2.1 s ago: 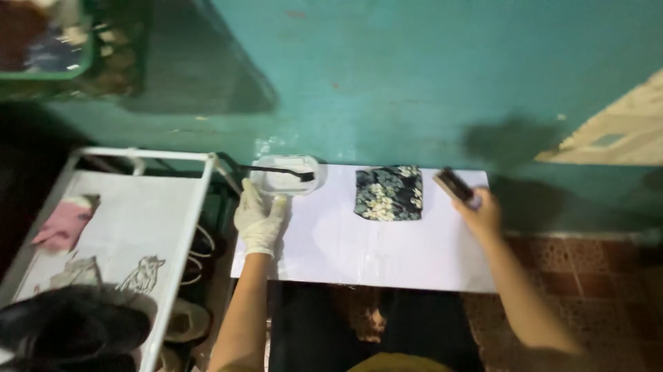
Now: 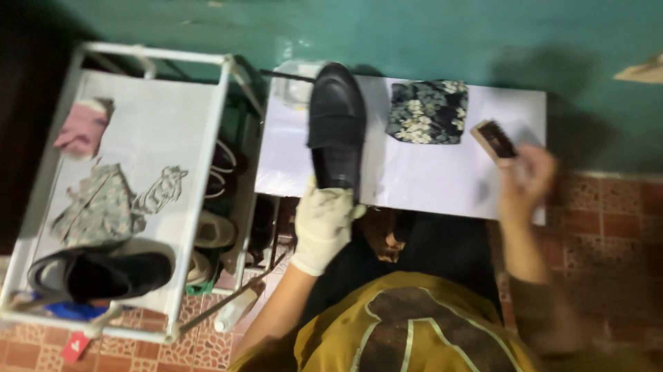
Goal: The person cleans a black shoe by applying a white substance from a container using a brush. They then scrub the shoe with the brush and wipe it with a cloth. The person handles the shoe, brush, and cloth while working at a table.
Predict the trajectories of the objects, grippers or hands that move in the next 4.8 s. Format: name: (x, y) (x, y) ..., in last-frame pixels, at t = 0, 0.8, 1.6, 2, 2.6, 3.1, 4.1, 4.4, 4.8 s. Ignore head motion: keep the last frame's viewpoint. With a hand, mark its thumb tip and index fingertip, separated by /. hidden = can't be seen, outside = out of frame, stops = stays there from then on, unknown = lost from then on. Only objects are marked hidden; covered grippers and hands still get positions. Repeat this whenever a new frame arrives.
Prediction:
black loafer shoe: (337, 129) (375, 136) (416, 139) (414, 146) (408, 160) stops
wooden shoe brush: (495, 143) (497, 147) (493, 150) (497, 149) (491, 146) (429, 205) (416, 127) (358, 88) (314, 85)
dark floral cloth: (427, 113) (421, 105) (511, 112) stops
left hand: (360, 203)/(352, 200) (390, 201)/(378, 186) (416, 208)/(401, 159) (426, 212)/(379, 142) (312, 110)/(270, 86) (309, 116)/(303, 102) (309, 117)/(292, 96) (308, 115)/(290, 90) (301, 113)/(274, 94)
right hand: (501, 164)/(524, 149) (428, 121)/(415, 104) (498, 142)/(525, 110) (488, 161)/(524, 135) (503, 137)/(500, 140) (439, 216)/(428, 197) (413, 143)/(412, 113) (352, 93)/(357, 66) (321, 95)/(308, 68)

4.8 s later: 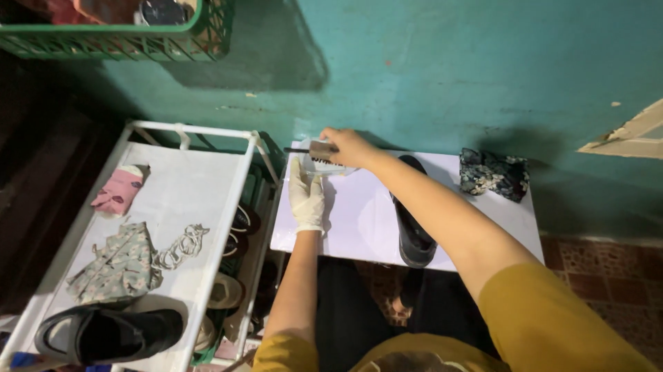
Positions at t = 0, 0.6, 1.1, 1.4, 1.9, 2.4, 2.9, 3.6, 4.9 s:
black loafer shoe: (414, 222) (414, 222) (414, 222) (414, 222) (414, 222) (414, 222) (414, 222) (414, 222) (437, 211)
wooden shoe brush: (324, 152) (327, 155) (326, 156) (328, 153) (326, 156) (314, 157) (309, 159) (314, 155) (462, 251)
left hand: (313, 175)/(290, 160) (317, 175)/(294, 158) (319, 175)/(295, 158) (319, 176)/(295, 158) (315, 176)/(301, 159) (311, 186)/(282, 164) (310, 186)/(283, 164) (313, 184)/(285, 161) (401, 266)/(407, 214)
right hand: (331, 160)/(319, 139) (334, 161)/(327, 144) (335, 161)/(329, 144) (335, 158)/(330, 140) (331, 163)/(331, 146) (319, 165)/(320, 152) (315, 163)/(314, 152) (326, 163)/(319, 148) (471, 253)/(471, 240)

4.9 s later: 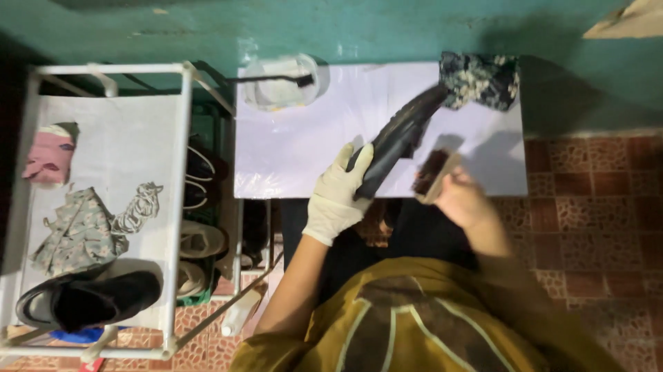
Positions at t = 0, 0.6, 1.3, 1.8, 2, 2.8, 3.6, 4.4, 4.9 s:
wooden shoe brush: (435, 175) (380, 163) (383, 163) (387, 156) (434, 117) (408, 142) (412, 127) (418, 130) (443, 98)
left hand: (368, 200)/(370, 144) (384, 203)/(331, 148) (378, 205)/(341, 156) (383, 198)/(351, 151) (385, 201)/(347, 151) (385, 198)/(350, 150) (385, 197)/(350, 149) (387, 195)/(355, 149) (384, 185)/(364, 147)
right hand: (444, 176)/(445, 163) (379, 172)/(375, 150) (361, 177)/(365, 156) (360, 189)/(359, 177) (387, 157)/(386, 142) (377, 179)/(370, 167) (379, 158)/(374, 146) (395, 147)/(409, 135) (422, 114)/(440, 98)

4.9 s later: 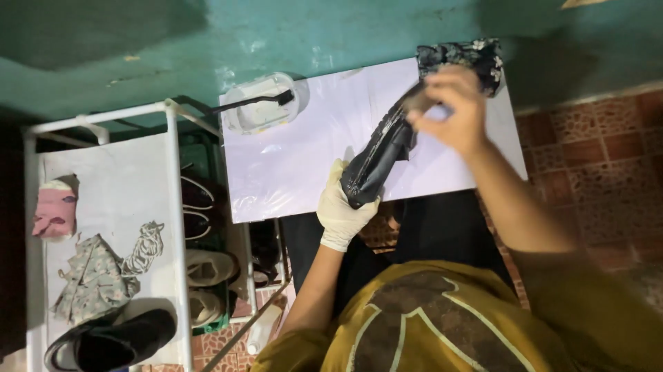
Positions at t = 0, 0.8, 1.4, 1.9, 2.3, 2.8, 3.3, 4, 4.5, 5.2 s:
wooden shoe brush: (428, 95) (439, 83) (428, 89) (438, 87) (417, 111) (431, 96) (413, 121) (394, 149) (383, 151) (382, 156)
left hand: (379, 191)/(354, 157) (388, 199)/(348, 157) (388, 196)/(350, 157) (384, 192)/(360, 163) (384, 197)/(353, 161) (383, 197)/(353, 161) (386, 199)/(352, 159) (384, 197)/(354, 159) (386, 202)/(350, 157) (386, 206)/(350, 156)
right hand: (408, 113)/(424, 96) (424, 88)/(440, 78) (408, 105)/(422, 87) (419, 106)/(433, 75) (405, 129)/(423, 96) (410, 121)/(429, 88) (398, 145)/(414, 112) (378, 174)/(388, 147) (365, 181)/(375, 153) (365, 185)/(377, 157)

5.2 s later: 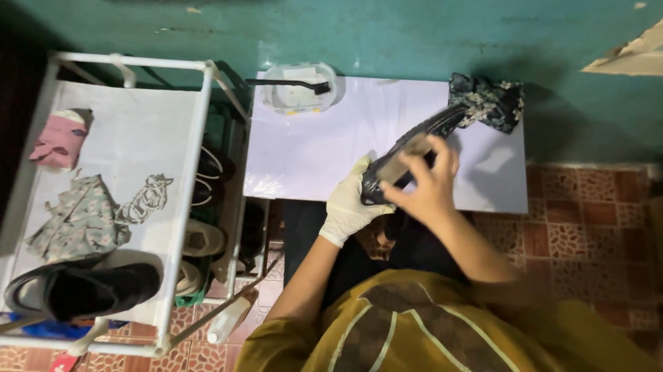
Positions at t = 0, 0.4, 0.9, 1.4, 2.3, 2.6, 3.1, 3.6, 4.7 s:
wooden shoe brush: (404, 161) (412, 182) (405, 174) (411, 156) (398, 174) (401, 177) (397, 175) (393, 181) (430, 150)
left hand: (398, 208)/(373, 156) (401, 208)/(383, 164) (398, 206)/(389, 166) (394, 209)/(389, 150) (389, 203)/(384, 146) (390, 206)/(386, 146) stops
right hand: (381, 186)/(400, 160) (393, 199)/(408, 175) (383, 196)/(398, 171) (390, 178)/(408, 153) (379, 196)/(394, 171) (379, 197)/(395, 170) (379, 194)/(396, 171) (376, 199)/(392, 174) (406, 170)/(427, 147)

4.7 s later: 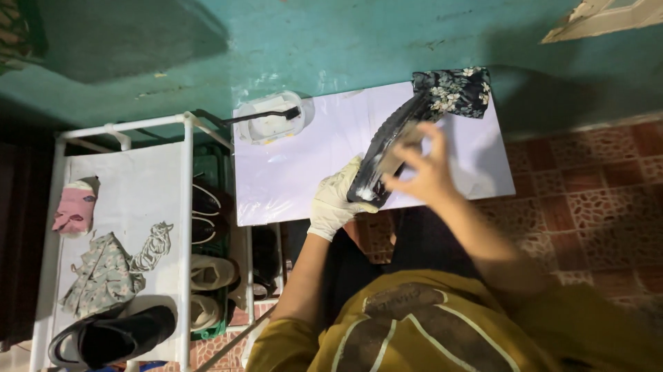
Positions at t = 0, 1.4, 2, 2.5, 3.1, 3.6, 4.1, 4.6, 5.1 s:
wooden shoe brush: (400, 151) (367, 171) (371, 183) (391, 165) (399, 170) (380, 197) (397, 155) (418, 105) (431, 83)
left hand: (379, 216)/(361, 158) (374, 206)/(361, 155) (376, 201)/(359, 156) (377, 206)/(360, 154) stops
right hand: (382, 174)/(395, 149) (357, 191)/(366, 167) (360, 205)/(365, 180) (377, 190)/(387, 165) (385, 193)/(397, 170) (374, 216)/(377, 196) (382, 182)/(393, 157) (398, 131)/(417, 107) (418, 100)/(434, 82)

